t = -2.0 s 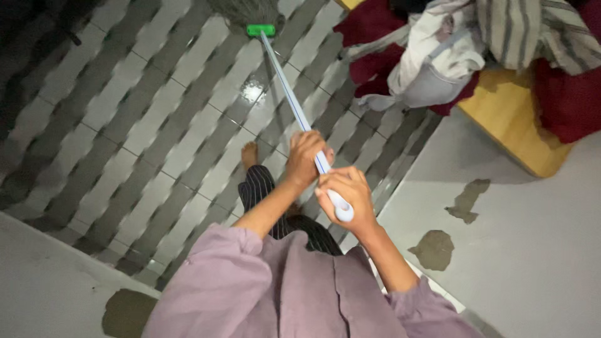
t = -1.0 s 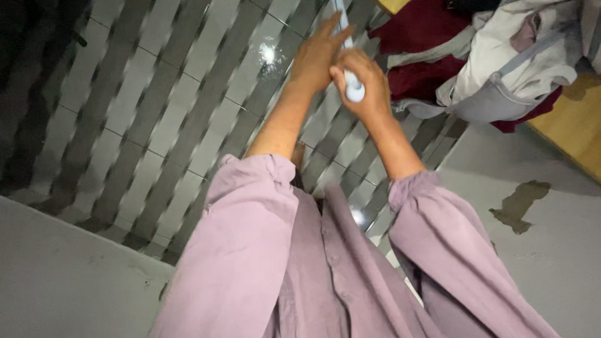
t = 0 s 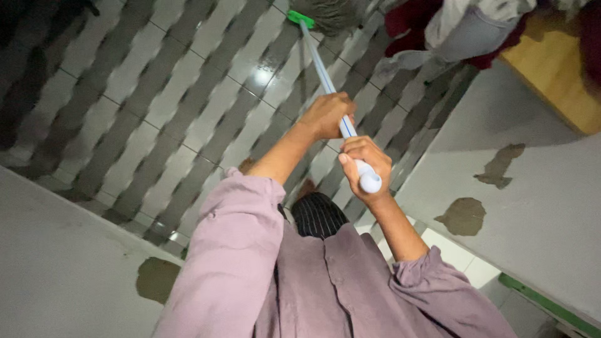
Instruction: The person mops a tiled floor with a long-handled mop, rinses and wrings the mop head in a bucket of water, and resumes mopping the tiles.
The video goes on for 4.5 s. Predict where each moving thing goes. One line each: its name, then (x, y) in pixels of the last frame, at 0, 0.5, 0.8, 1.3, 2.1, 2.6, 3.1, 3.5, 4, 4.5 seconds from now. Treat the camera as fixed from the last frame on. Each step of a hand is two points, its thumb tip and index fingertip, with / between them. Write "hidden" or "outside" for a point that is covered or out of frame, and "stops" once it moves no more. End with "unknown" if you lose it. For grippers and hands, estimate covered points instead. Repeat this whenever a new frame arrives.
long-handled string mop with green clamp: (325, 79) (141, 20) (109, 39) (246, 139) (297, 226) (197, 252) (257, 282) (334, 327) outside (397, 242)
left hand: (351, 121)/(345, 118) (196, 64)/(190, 62) (167, 83)/(161, 81) (284, 162)/(280, 159) (318, 250)/(315, 248) (225, 258)/(223, 257) (281, 285)/(279, 284) (345, 332)/(348, 333) outside (376, 258)/(387, 256)
right hand: (343, 153)/(349, 158) (163, 86)/(170, 86) (140, 111)/(143, 107) (276, 221)/(279, 221) (294, 323)/(298, 326) outside outside outside outside (382, 326)/(383, 332)

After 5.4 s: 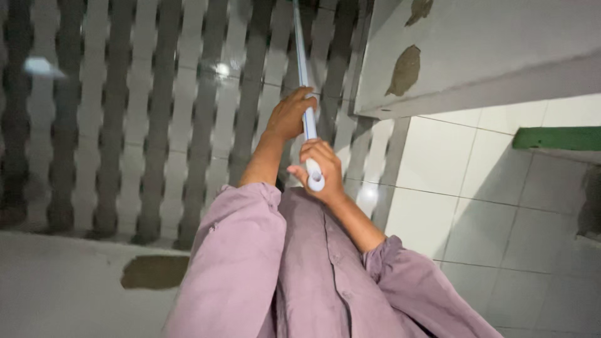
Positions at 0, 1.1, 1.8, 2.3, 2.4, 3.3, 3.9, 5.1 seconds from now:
long-handled string mop with green clamp: (302, 69) (137, 155) outside (32, 81) (53, 90) outside outside outside
left hand: (306, 116)/(310, 110) (195, 165)/(193, 167) (60, 91)/(21, 58) (128, 101)/(117, 94) (151, 103)/(142, 103) (24, 35)/(20, 32) outside (24, 49)/(23, 58)
right hand: (285, 169)/(304, 162) (188, 245)/(190, 235) (5, 92)/(2, 78) (104, 135)/(103, 132) (129, 137)/(128, 134) outside outside outside

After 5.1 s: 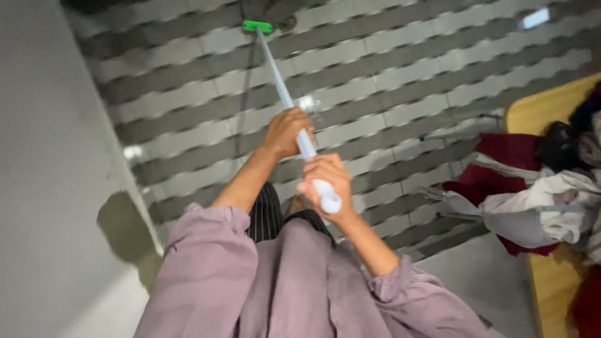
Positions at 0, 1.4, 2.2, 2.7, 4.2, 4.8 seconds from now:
long-handled string mop with green clamp: (283, 90) outside (162, 51) (302, 74) (144, 187) (254, 219)
left hand: (309, 133)/(302, 134) (166, 29)/(159, 31) (217, 84)/(213, 85) (335, 111)/(330, 111) (192, 203)/(188, 203) (297, 236)/(290, 237)
right hand: (293, 185)/(307, 182) (112, 46)/(123, 46) (211, 119)/(221, 119) (344, 156)/(350, 158) (166, 277)/(175, 278) (286, 324)/(292, 329)

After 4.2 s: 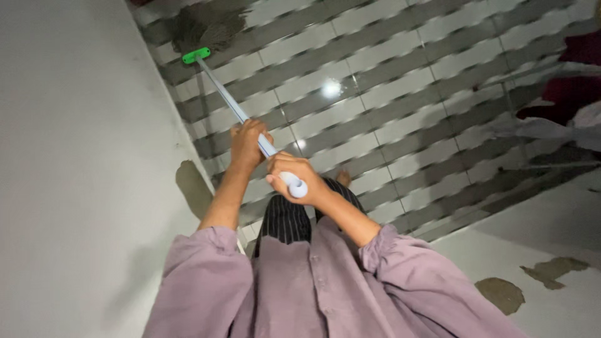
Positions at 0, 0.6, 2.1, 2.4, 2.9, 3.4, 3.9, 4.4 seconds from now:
long-handled string mop with green clamp: (235, 106) (342, 126) (364, 51) (352, 19) (394, 108) (389, 116) (300, 8) (293, 21)
left hand: (269, 137)/(265, 136) (376, 157)/(369, 158) (373, 108)/(374, 97) (356, 82)/(363, 59) (404, 147)/(408, 138) (425, 151)/(421, 151) (324, 58)/(324, 49) (311, 85)/(314, 57)
right hand: (269, 177)/(277, 179) (392, 214)/(400, 218) (387, 133)/(396, 133) (360, 92)/(368, 86) (445, 194)/(451, 192) (484, 190)/(488, 193) (335, 72)/(338, 70) (311, 80)/(312, 73)

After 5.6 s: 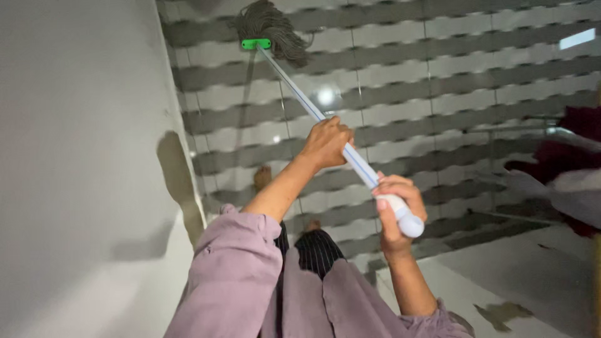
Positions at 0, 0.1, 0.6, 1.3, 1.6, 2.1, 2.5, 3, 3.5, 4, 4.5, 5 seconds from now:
long-handled string mop with green clamp: (308, 105) (290, 76) outside (295, 163) (297, 184) (198, 29) outside (199, 90) (264, 271) (228, 209) (220, 272) (201, 171)
left hand: (349, 146)/(344, 145) (327, 130)/(324, 126) (263, 59)/(264, 33) (341, 187)/(336, 182) (350, 200)/(345, 200) (248, 80)/(246, 74) (199, 29)/outside (226, 127)/(227, 120) (315, 257)/(309, 262) (263, 209)/(258, 197) (277, 273)/(269, 276) (252, 204)/(251, 199)
right hand: (382, 198)/(391, 189) (348, 167)/(350, 163) (245, 51)/(251, 49) (366, 242)/(367, 247) (389, 272)/(388, 280) (243, 99)/(242, 104) (172, 15)/(181, 17) (210, 170)/(221, 166) outside (263, 272)/(265, 268) outside (238, 272)/(239, 273)

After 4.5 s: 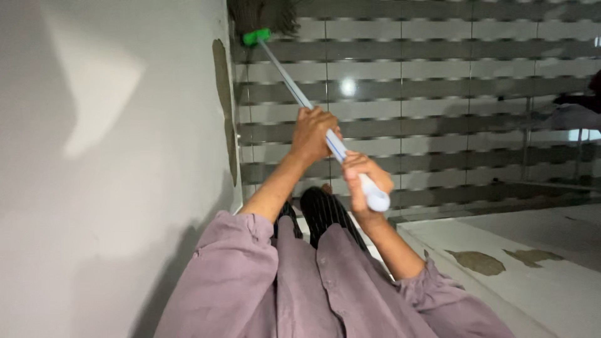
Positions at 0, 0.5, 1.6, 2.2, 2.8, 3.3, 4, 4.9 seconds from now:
long-handled string mop with green clamp: (299, 94) (286, 6) (291, 13) (343, 58) outside outside (381, 90) outside
left hand: (339, 133)/(330, 134) (316, 73)/(317, 68) (307, 75)/(311, 64) (378, 105)/(370, 108) outside outside (404, 137)/(402, 132) outside
right hand: (348, 172)/(349, 176) (320, 90)/(321, 90) (305, 98)/(320, 95) (406, 127)/(403, 135) outside outside (432, 167)/(429, 177) outside

